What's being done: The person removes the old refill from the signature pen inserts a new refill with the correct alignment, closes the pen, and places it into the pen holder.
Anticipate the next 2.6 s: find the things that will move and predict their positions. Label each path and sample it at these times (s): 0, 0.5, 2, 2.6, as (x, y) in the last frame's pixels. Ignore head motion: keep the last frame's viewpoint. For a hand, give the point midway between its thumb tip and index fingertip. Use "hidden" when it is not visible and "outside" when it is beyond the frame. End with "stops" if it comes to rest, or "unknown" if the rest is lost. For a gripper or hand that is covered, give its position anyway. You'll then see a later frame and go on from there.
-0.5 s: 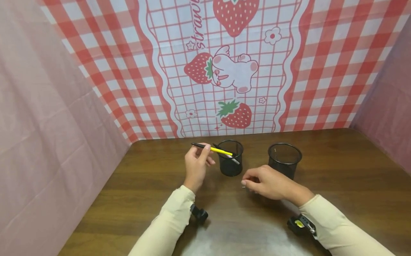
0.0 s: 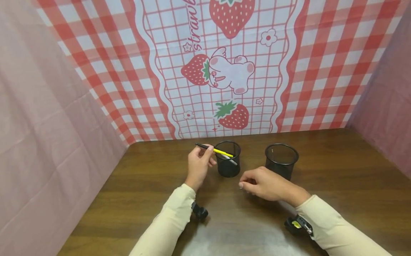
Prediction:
yellow and black pen: (215, 150) (220, 155) (223, 158) (224, 158)

